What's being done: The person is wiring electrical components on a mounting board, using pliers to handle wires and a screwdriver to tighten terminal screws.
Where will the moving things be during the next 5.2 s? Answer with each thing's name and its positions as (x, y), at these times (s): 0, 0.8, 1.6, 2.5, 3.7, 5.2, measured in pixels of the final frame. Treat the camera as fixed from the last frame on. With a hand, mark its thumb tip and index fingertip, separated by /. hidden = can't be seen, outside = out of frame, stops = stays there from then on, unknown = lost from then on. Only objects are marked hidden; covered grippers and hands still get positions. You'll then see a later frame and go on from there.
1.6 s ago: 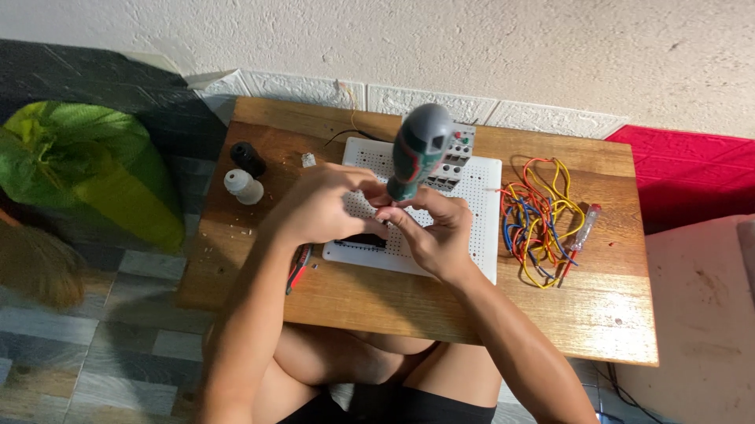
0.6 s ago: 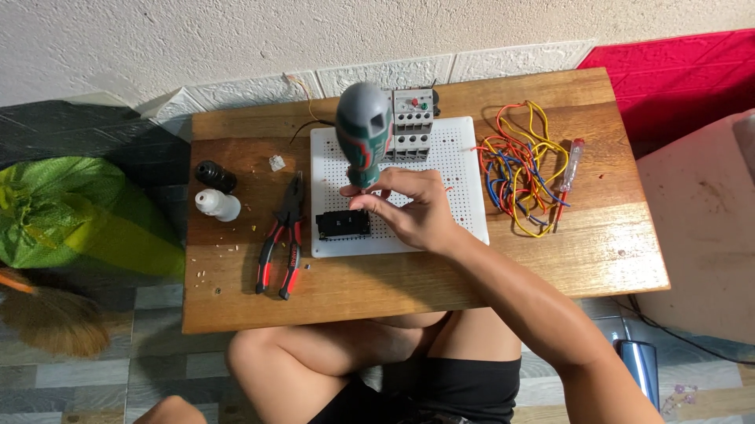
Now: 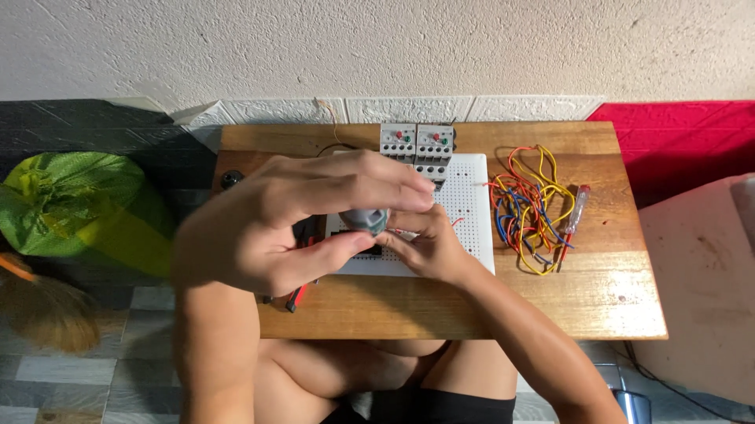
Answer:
green and gray screwdriver: (368, 219) (363, 177) (363, 161) (346, 167) stops
left hand: (363, 230)/(417, 208) (398, 187)/(403, 145) (406, 172)/(392, 129) (356, 171)/(378, 128) (395, 161)/(362, 143) (366, 166)/(390, 110)
right hand: (372, 235)/(366, 231) (397, 230)/(411, 235) (393, 240)/(390, 238) (386, 234)/(382, 237) (393, 236)/(392, 225) (393, 237)/(394, 228)

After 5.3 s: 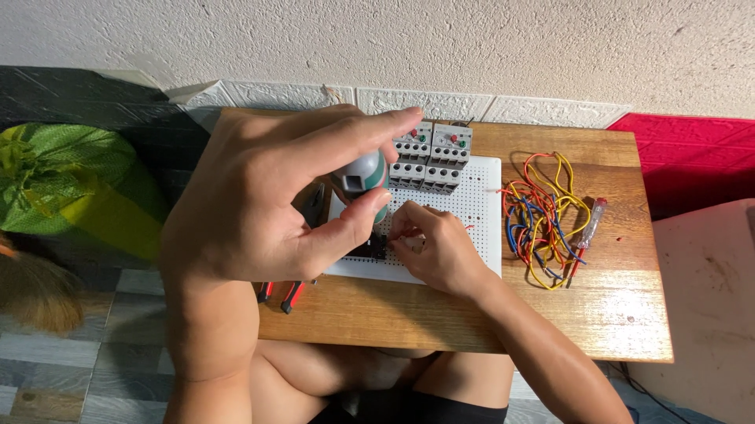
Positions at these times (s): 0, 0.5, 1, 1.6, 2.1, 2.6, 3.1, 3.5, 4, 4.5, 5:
green and gray screwdriver: (360, 178) (354, 175) (353, 173) (347, 173) (346, 173) (355, 170) (375, 174) (385, 162) (380, 171) (370, 145) (384, 151)
left hand: (385, 183)/(416, 123) (380, 184)/(412, 114) (379, 182)/(408, 110) (370, 180)/(406, 109) (370, 181)/(402, 108) (370, 177)/(411, 119) (398, 190)/(434, 152) (436, 173)/(434, 71) (425, 187)/(436, 95) (431, 154)/(401, 63) (440, 170)/(420, 52)
right hand: (399, 244)/(397, 237) (399, 243)/(399, 239) (394, 259)/(378, 230) (364, 262)/(369, 233) (363, 260)/(369, 231) (362, 261)/(367, 230) (368, 266)/(366, 229) (369, 267)/(364, 235) stops

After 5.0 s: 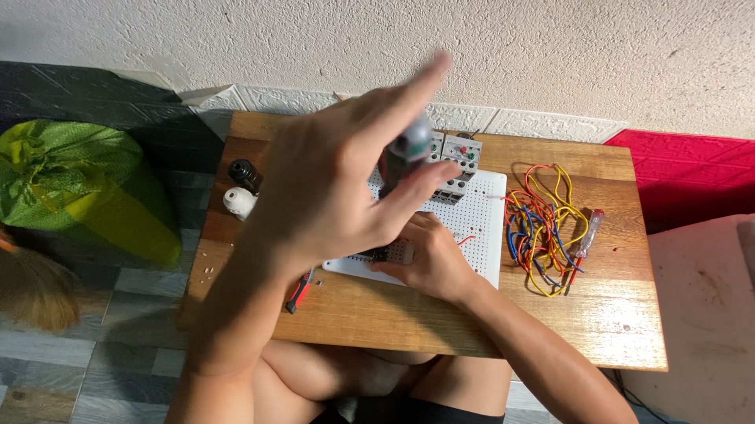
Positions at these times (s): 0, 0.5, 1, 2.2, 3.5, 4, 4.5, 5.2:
green and gray screwdriver: (407, 151) (402, 165) (404, 160) (413, 177) (403, 184) (412, 183) (416, 177) (422, 151)
left hand: (457, 170)/(446, 62) (435, 190)/(481, 110) (433, 172)/(486, 122) (477, 160)/(438, 127) (469, 194)/(452, 187) (466, 213)/(469, 189) (473, 147)/(424, 131) (463, 133)/(441, 104)
right hand: (371, 267)/(377, 236) (368, 270)/(379, 241) (366, 270)/(385, 242) (372, 263)/(381, 221) (371, 269)/(377, 238) (370, 267)/(375, 231) (373, 263)/(379, 222) (370, 266)/(371, 236)

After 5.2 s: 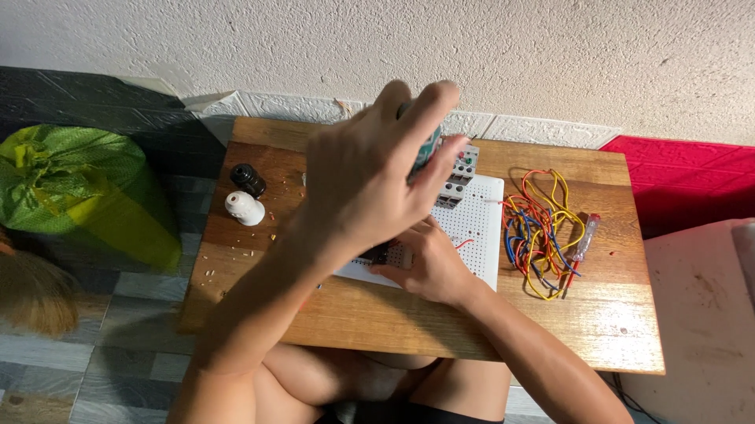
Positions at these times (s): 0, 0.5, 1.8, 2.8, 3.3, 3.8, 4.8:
green and gray screwdriver: (423, 154) (420, 174) (411, 169) (410, 189) (392, 161) (404, 183) (399, 189)
left hand: (463, 137)/(442, 110) (451, 209)/(461, 178) (449, 145)/(444, 123) (456, 183)/(438, 179) (457, 163)/(414, 108) (446, 204)/(449, 185) (434, 223)/(434, 200)
right hand: (371, 268)/(372, 238) (370, 268)/(403, 259) (373, 267)/(373, 234) (370, 268)/(378, 225) (368, 272)/(372, 238) (371, 269)/(377, 250) (372, 271)/(395, 261)

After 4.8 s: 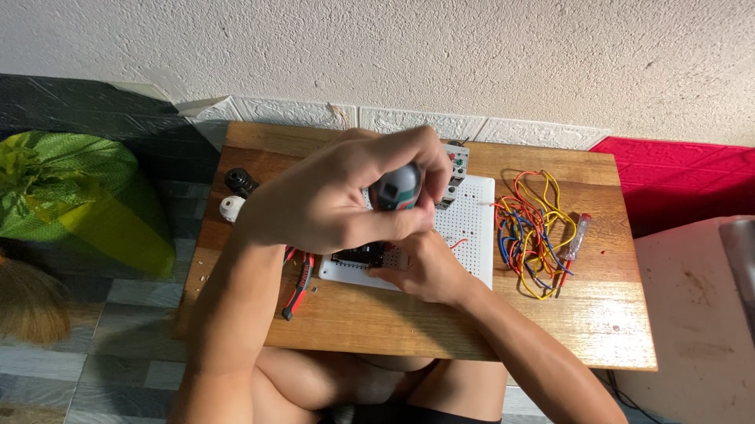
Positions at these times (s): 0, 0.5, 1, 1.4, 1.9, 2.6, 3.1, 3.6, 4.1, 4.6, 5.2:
green and gray screwdriver: (396, 191) (398, 178) (409, 193) (396, 195) (399, 193) (398, 183) (398, 194) (375, 169) (396, 194) (395, 171) (398, 190)
left hand: (430, 223)/(431, 200) (442, 173)/(402, 142) (438, 217)/(449, 181) (425, 216)/(478, 182) (443, 196)/(444, 169) (468, 186)/(413, 147) (443, 209)/(480, 177) (440, 146)/(396, 133) (439, 205)/(479, 181) (459, 169)/(401, 148) (439, 216)/(447, 203)
right hand: (370, 273)/(393, 263) (371, 273)/(390, 262) (368, 271)/(372, 227) (370, 273)/(368, 229) (374, 271)/(380, 244) (376, 273)/(385, 252) (375, 275)/(385, 258) (372, 281)/(364, 241) (376, 277)/(376, 251) (375, 280)/(366, 243) (374, 277)/(373, 252)

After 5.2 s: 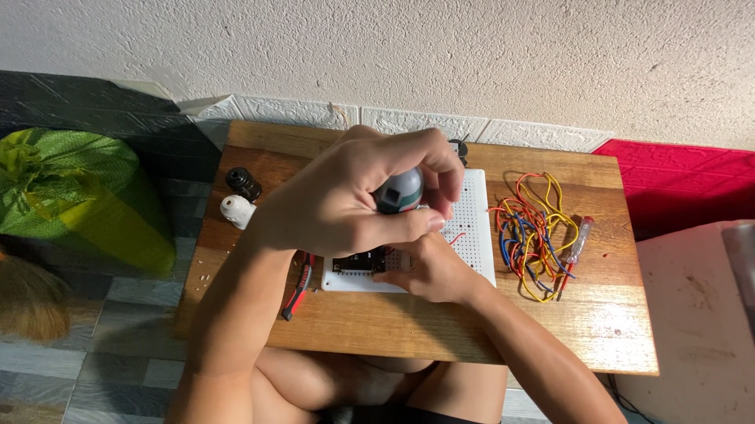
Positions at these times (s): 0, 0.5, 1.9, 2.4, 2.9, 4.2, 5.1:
green and gray screwdriver: (399, 192) (389, 213) outside (283, 137) (452, 138) (466, 160) (474, 160)
small translucent white connector: hidden hidden hidden (462, 220) hidden (472, 230) (474, 230)
left hand: (440, 219)/(448, 205) (425, 246)/(454, 236) outside (367, 114)/(325, 17) (526, 129)/(520, 38) (530, 155)/(528, 82) (539, 160)/(533, 89)
right hand: (375, 278)/(374, 253) (373, 276)/(375, 242) (292, 187)/(292, 190) (457, 228)/(455, 220) (455, 228)/(440, 223) (452, 237)/(453, 224) (455, 236)/(459, 224)

